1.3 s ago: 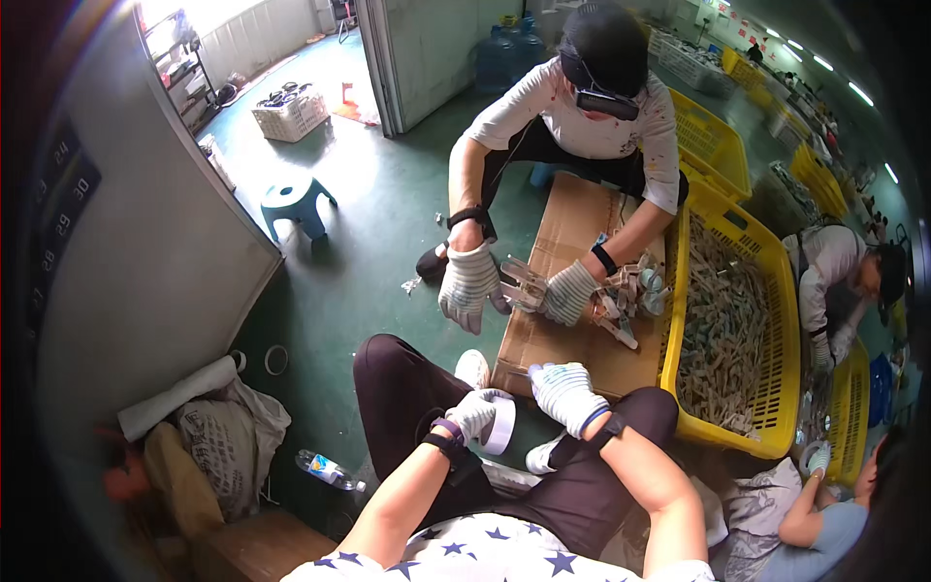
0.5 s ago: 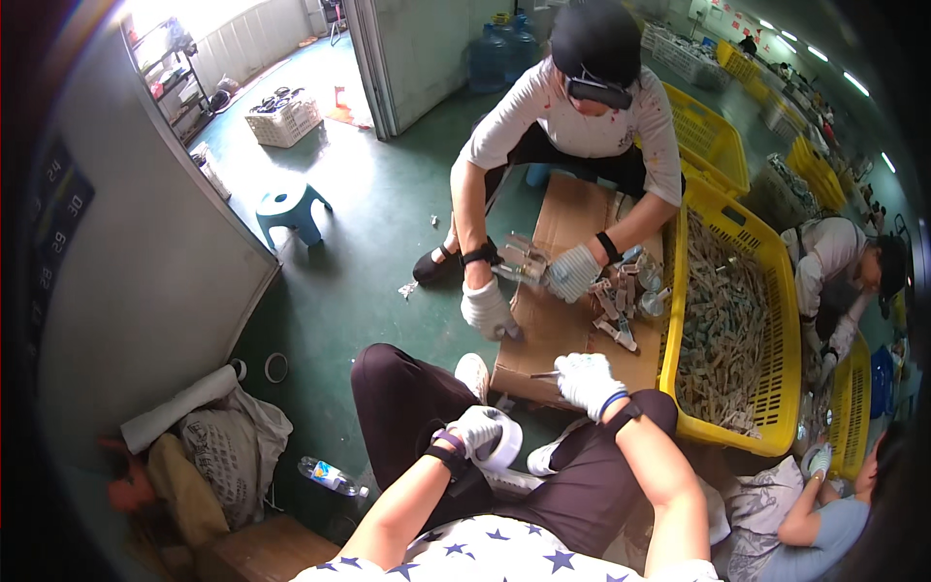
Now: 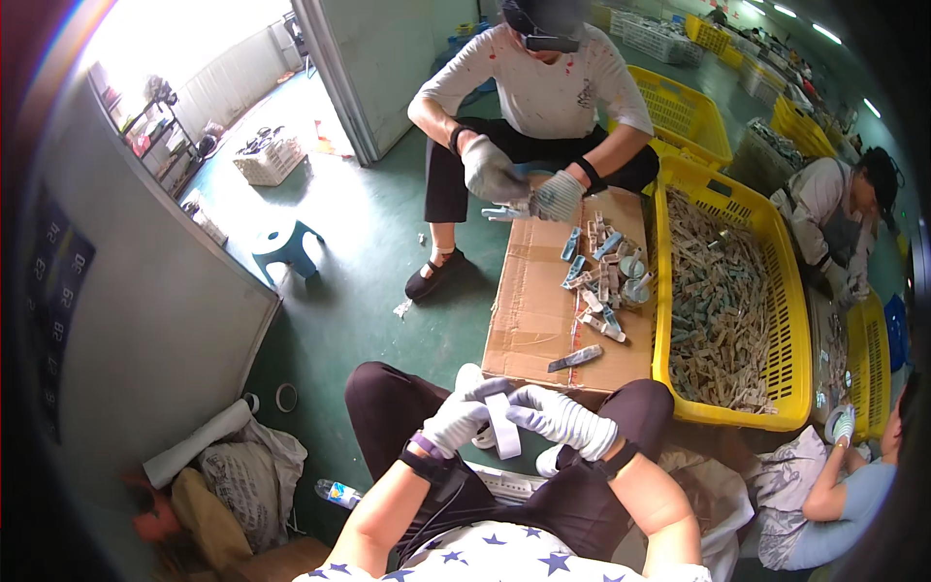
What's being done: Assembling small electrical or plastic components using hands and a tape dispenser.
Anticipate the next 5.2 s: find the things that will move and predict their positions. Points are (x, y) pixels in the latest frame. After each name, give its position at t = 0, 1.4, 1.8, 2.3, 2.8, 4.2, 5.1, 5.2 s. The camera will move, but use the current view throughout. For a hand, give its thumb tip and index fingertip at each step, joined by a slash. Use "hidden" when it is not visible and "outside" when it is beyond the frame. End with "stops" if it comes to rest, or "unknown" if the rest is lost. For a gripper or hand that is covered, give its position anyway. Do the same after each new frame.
roll of clear tape: (500, 425) (545, 336) (552, 333) (532, 330) (490, 418) (502, 421) stops
pile of beige and blue clothespins: (596, 276) (596, 276) (596, 276) (596, 276) (596, 276) (608, 276) (589, 245) (589, 245)
left hand: (496, 414)/(508, 387) (551, 209)/(553, 212) (558, 208)/(560, 211) (567, 190)/(567, 189) (484, 389)/(490, 363) (514, 405)/(518, 391) (514, 418)/(519, 406) (514, 418)/(518, 406)
right hand: (512, 413)/(508, 408) (537, 364)/(508, 357) (548, 367)/(518, 357) (519, 361)/(500, 348) (481, 417)/(472, 416) (590, 344)/(599, 341) (625, 333)/(632, 318) (628, 333)/(634, 316)

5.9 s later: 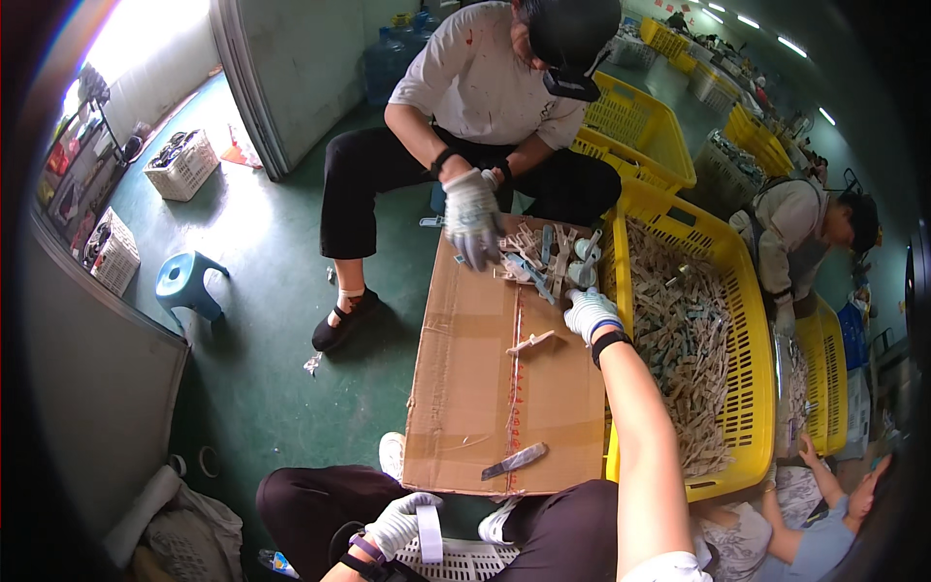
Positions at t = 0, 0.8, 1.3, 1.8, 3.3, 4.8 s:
roll of clear tape: (428, 533) (416, 512) (418, 513) (383, 502) (429, 530) (425, 533)
handful of beige clothespins: hidden hidden hidden hidden (652, 406) (520, 332)
left hand: (440, 518)/(441, 507) (419, 490)/(425, 492) (422, 485)/(426, 493) (382, 476)/(391, 483) (428, 505)/(435, 503) (425, 508)/(429, 502)
right hand: (575, 314)/(575, 299) (657, 532)/(665, 522) (628, 571)/(627, 569) (679, 445)/(700, 409) (660, 404)/(653, 408) (623, 436)/(636, 401)

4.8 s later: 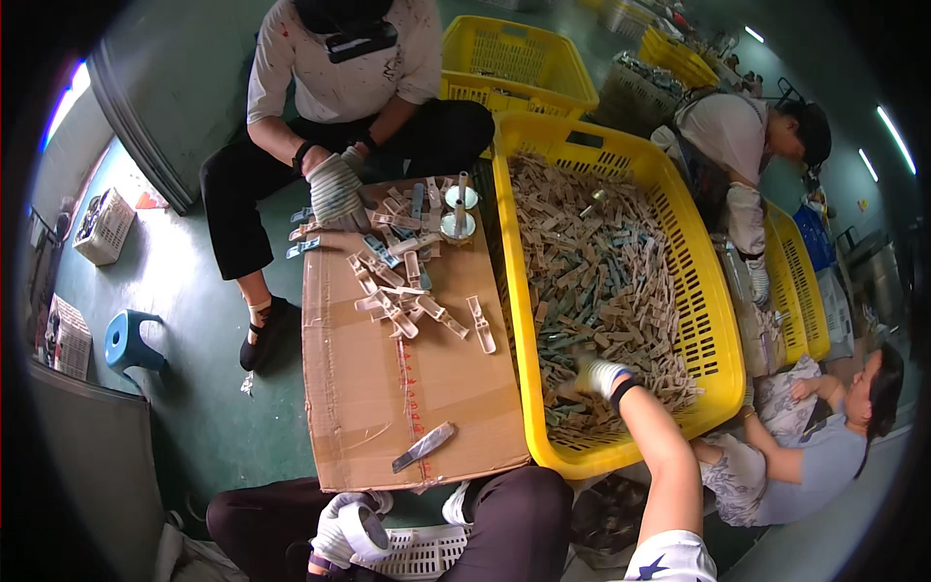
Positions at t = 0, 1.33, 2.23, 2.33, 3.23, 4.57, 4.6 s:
handful of beige and blue clothespins: (575, 378) (574, 348) (397, 285) stops
handful of mostly blue clothespins: hidden hidden hidden hidden (550, 400) (411, 302) (422, 298)
right hand: (564, 389)/(573, 347) (570, 357)/(577, 356) (443, 272)/(453, 227) (503, 271)/(518, 234) (550, 415)/(546, 386) (423, 310)/(435, 294) (423, 308)/(439, 287)

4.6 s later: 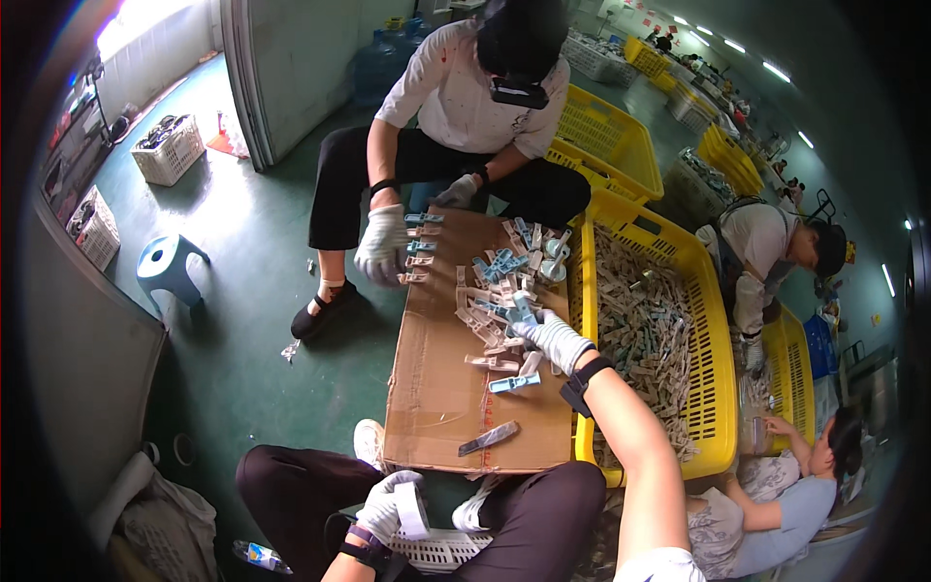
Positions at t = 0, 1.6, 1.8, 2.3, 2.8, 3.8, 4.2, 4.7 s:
roll of clear tape: (410, 511) (432, 497) (391, 504) (423, 502) (410, 505) (421, 499) (392, 503) (397, 505)
handful of mostly blue clothespins: (519, 317) (521, 351) stops
left hand: (416, 488)/(417, 482) (411, 497)/(412, 487) (408, 511)/(406, 491) (428, 516)/(430, 491) (418, 519)/(423, 491) (437, 509)/(435, 485) (404, 495)/(403, 482) (412, 505)/(409, 490)
right hand: (516, 326)/(524, 314) (593, 541)/(592, 538) (562, 536)/(565, 533) (578, 531)/(583, 529) (576, 531)/(583, 527) (588, 510)/(585, 504) (550, 502)/(549, 503) (534, 491)/(539, 488)

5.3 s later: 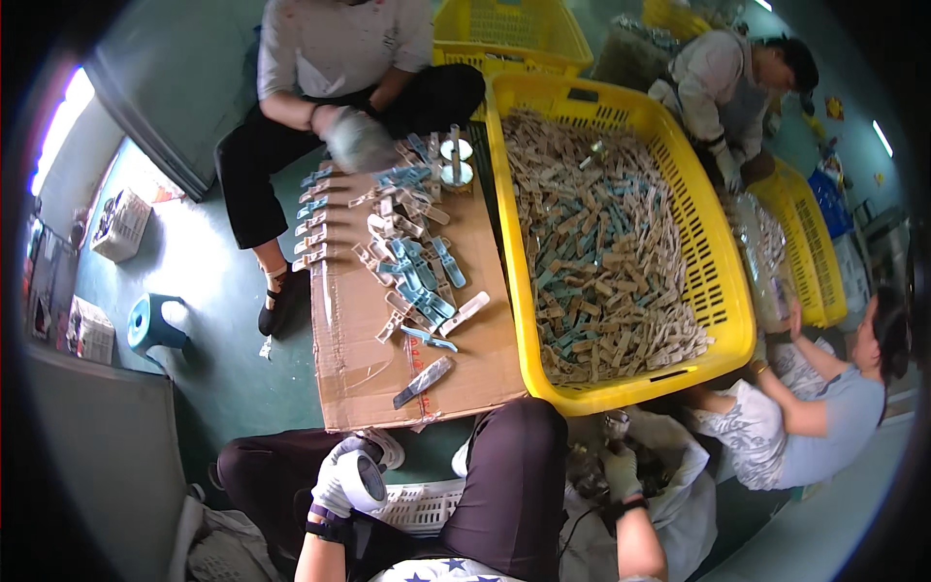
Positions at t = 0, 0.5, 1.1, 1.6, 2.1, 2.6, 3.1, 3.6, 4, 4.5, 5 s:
roll of clear tape: (364, 480) (366, 479) (376, 481) (375, 482) (370, 483) (371, 474) (365, 480) (366, 472) (366, 470) (368, 469) (373, 463)
flat metal knife blade: (423, 381) (423, 381) (423, 381) (423, 381) (423, 381) (423, 381) (423, 381) (423, 381) (423, 381) (398, 390) (388, 387)
metal cup with stem: (615, 426) (502, 276) (442, 179) (467, 205) (463, 205) (471, 210) (458, 202) stops
metal cup with stem: hidden (515, 286) (461, 206) (475, 238) (471, 238) (467, 241) (463, 246) stops
left hand: (358, 452)/(363, 449) (371, 454)/(369, 449) (381, 461)/(380, 451) (377, 459)/(378, 452) (374, 459)/(374, 453) (369, 454)/(372, 449) (359, 451)/(362, 448) (364, 447)/(363, 443) (370, 451)/(362, 437) stops
right hand: (598, 450)/(599, 444) (568, 275)/(560, 261) (479, 176)/(481, 161) (470, 217)/(485, 213) (467, 190)/(485, 176) (460, 210)/(474, 198) (460, 233)/(472, 216) (474, 319)/(467, 304) (461, 320)/(462, 304) (436, 376)/(436, 354) (414, 376)/(415, 373)

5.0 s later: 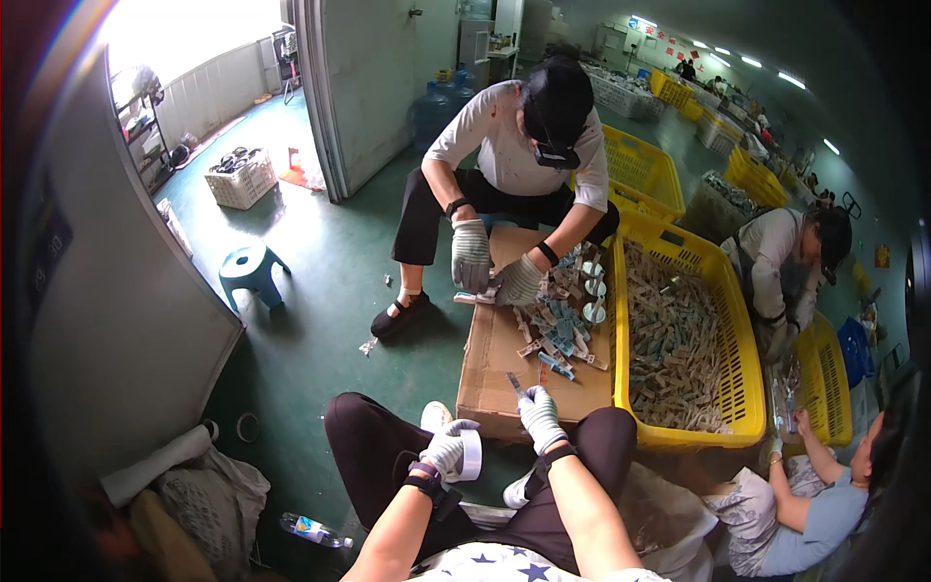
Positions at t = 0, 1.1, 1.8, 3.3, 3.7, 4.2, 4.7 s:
roll of clear tape: (468, 454) (462, 462) (463, 459) (455, 474) (473, 449) (488, 360) (510, 349)
flat metal knife blade: (521, 390) (514, 420) (510, 432) hidden (559, 387) stops
left hand: (475, 445)/(479, 430) (475, 449)/(476, 440) (479, 444)/(478, 436) (473, 456)/(474, 453) (475, 437)/(476, 415) (492, 322)/(494, 307) (500, 256)/(480, 247)
right hand: (525, 399)/(526, 398) (512, 424)/(516, 430) (511, 440)/(512, 443) (499, 427)/(499, 426) (504, 418)/(502, 411) (491, 368)/(478, 361) (502, 372)/(489, 362)

